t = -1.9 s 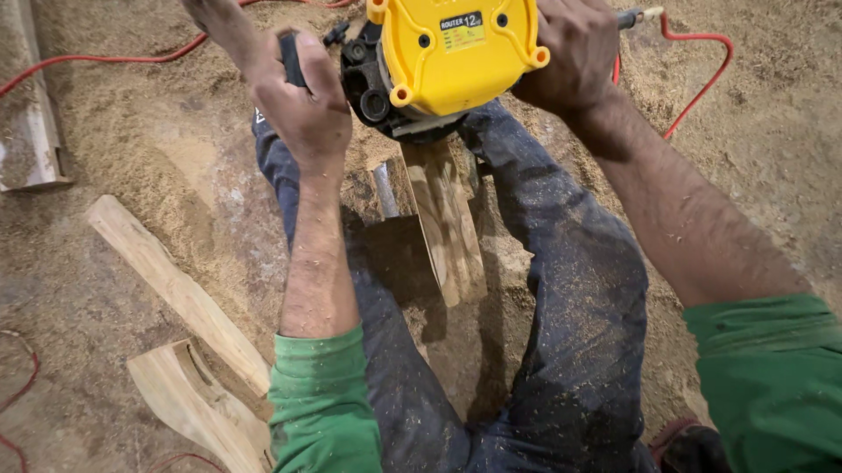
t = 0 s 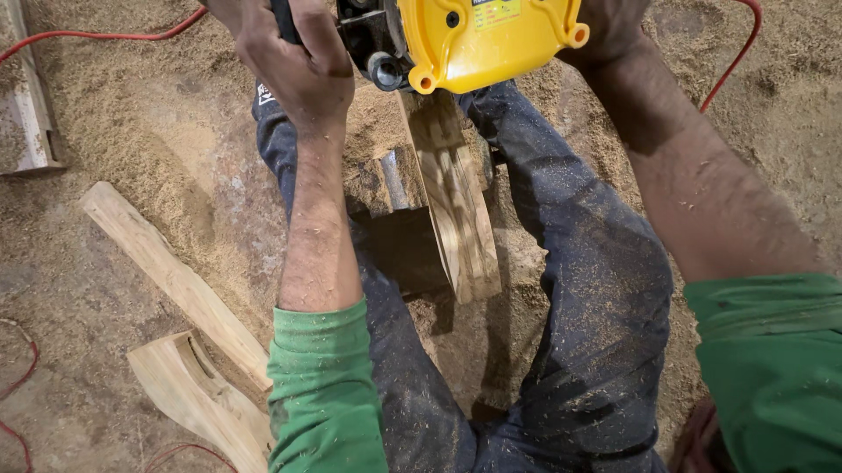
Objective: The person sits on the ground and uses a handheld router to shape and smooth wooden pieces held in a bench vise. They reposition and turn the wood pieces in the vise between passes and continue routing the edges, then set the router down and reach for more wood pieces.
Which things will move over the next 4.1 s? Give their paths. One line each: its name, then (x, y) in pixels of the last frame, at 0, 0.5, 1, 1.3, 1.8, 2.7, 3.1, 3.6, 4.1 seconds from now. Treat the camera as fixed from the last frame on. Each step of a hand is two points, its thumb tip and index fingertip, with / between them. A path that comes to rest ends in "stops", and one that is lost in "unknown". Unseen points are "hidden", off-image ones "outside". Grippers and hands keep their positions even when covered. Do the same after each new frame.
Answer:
yellow and black electric router: (463, 29) (493, 65) (530, 110) (513, 230) (518, 272) (528, 338) (530, 327) (530, 308) (530, 280)

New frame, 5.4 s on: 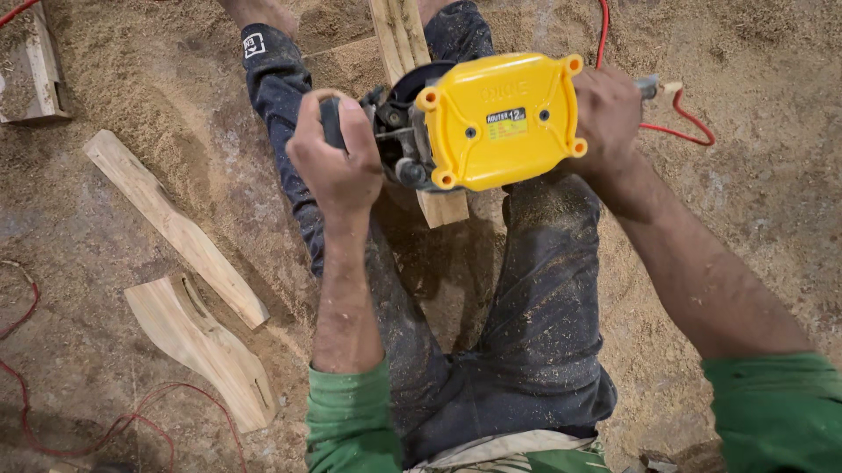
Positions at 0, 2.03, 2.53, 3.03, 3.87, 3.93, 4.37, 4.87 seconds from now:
yellow and black electric router: (476, 125) hidden outside outside outside (428, 2) (435, 5) (425, 7)

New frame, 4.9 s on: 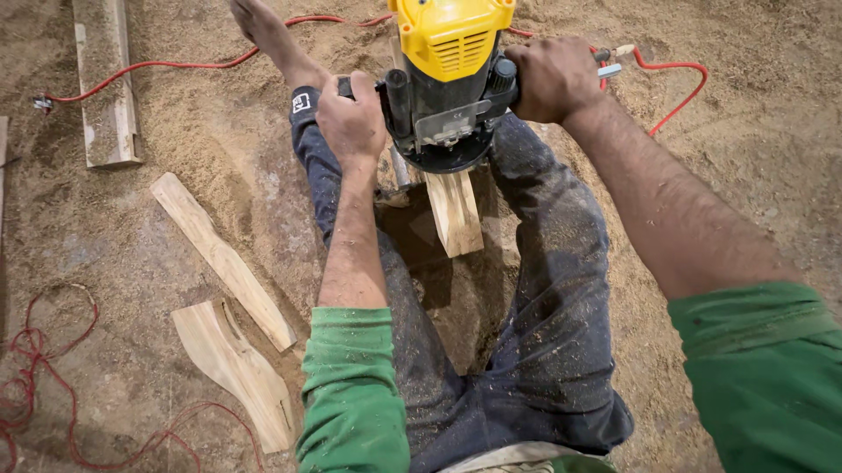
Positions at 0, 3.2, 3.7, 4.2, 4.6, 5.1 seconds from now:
left hand: (357, 70)/(359, 88) (357, 39)/(349, 62) (360, 40)/(356, 63) (355, 42)/(359, 64) (359, 46)/(361, 68) (361, 57)/(366, 81)

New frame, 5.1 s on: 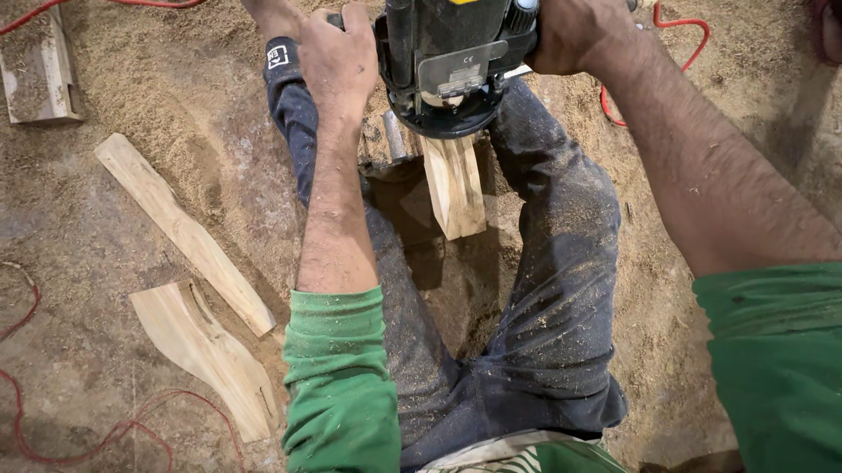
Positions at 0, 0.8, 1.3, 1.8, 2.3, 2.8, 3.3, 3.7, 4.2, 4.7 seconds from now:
yellow and black electric router: (450, 47) (463, 51) (470, 65) (491, 85) (505, 148) (516, 213) (514, 222) (514, 226) (516, 222) (574, 110)
left hand: (350, 7)/(355, 37) (357, 27)/(355, 49) (364, 47)/(365, 71) (378, 77)/(373, 83) (390, 142)/(388, 145) (406, 196)/(402, 193) (409, 208)/(406, 207) (411, 213)/(408, 213) (405, 206)/(402, 201) (358, 40)/(354, 43)
right hand: (536, 48)/(545, 24) (548, 63)/(575, 53) (549, 75)/(571, 68) (568, 112)/(562, 76) (553, 140)/(567, 144) (536, 206)/(548, 173) (535, 209)/(559, 190) (536, 211)/(553, 187) (551, 213)/(561, 201) (599, 65)/(621, 50)

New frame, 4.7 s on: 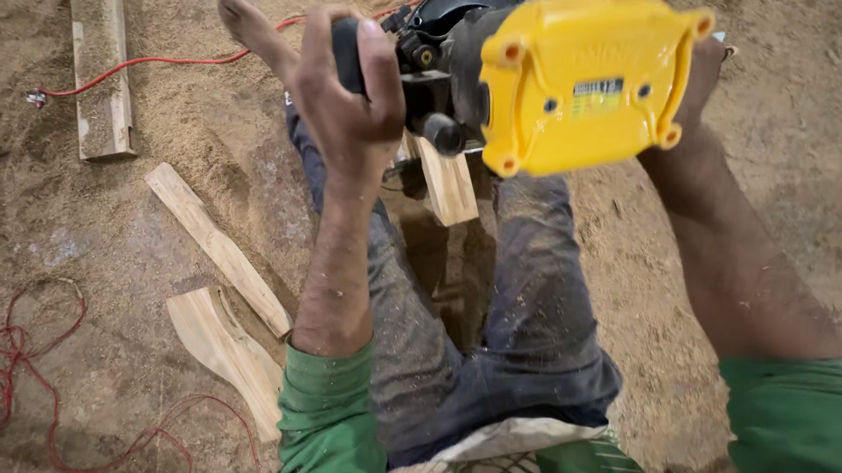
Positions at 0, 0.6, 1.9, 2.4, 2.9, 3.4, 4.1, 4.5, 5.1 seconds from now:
yellow and black electric router: (546, 85) (452, 71) (455, 67) (469, 44) (467, 46) (459, 48) stops
left hand: (365, 37)/(363, 46) (358, 49)/(364, 69) (371, 50)/(364, 65) (380, 53)/(376, 68) (377, 55)/(376, 68) (377, 44)/(372, 60) (376, 48)/(373, 57) (373, 46)/(369, 54) (371, 41)/(369, 51)
right hand: (563, 49)/(581, 39) (516, 59)/(519, 46) (523, 73)/(530, 57) (517, 61)/(522, 53) (515, 68)/(503, 42) (502, 61)/(495, 36) (500, 58)/(495, 42) (499, 59)/(509, 54) (492, 53)/(504, 45)

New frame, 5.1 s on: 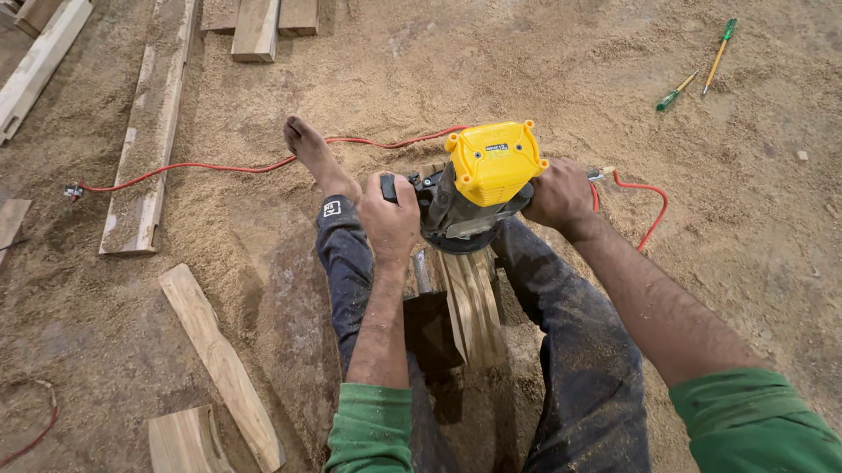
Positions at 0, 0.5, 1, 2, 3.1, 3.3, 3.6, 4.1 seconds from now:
yellow and black electric router: (482, 184) (483, 180) (484, 176) (486, 159) (640, 192) (721, 203) (760, 309) (791, 395)
left hand: (398, 175)/(395, 181) (398, 171)/(393, 172) (399, 166)/(394, 165) (390, 143)/(385, 137) (536, 139)/(522, 95) (438, 218)/(424, 188) (312, 351)/(306, 334) (435, 359)/(417, 337)
right hand: (512, 187)/(523, 180) (505, 178)/(519, 167) (504, 170)/(523, 156) (511, 157)/(530, 147) (618, 204)/(636, 188) (688, 268)/(702, 257) (753, 344)/(744, 344) (755, 429)/(739, 411)

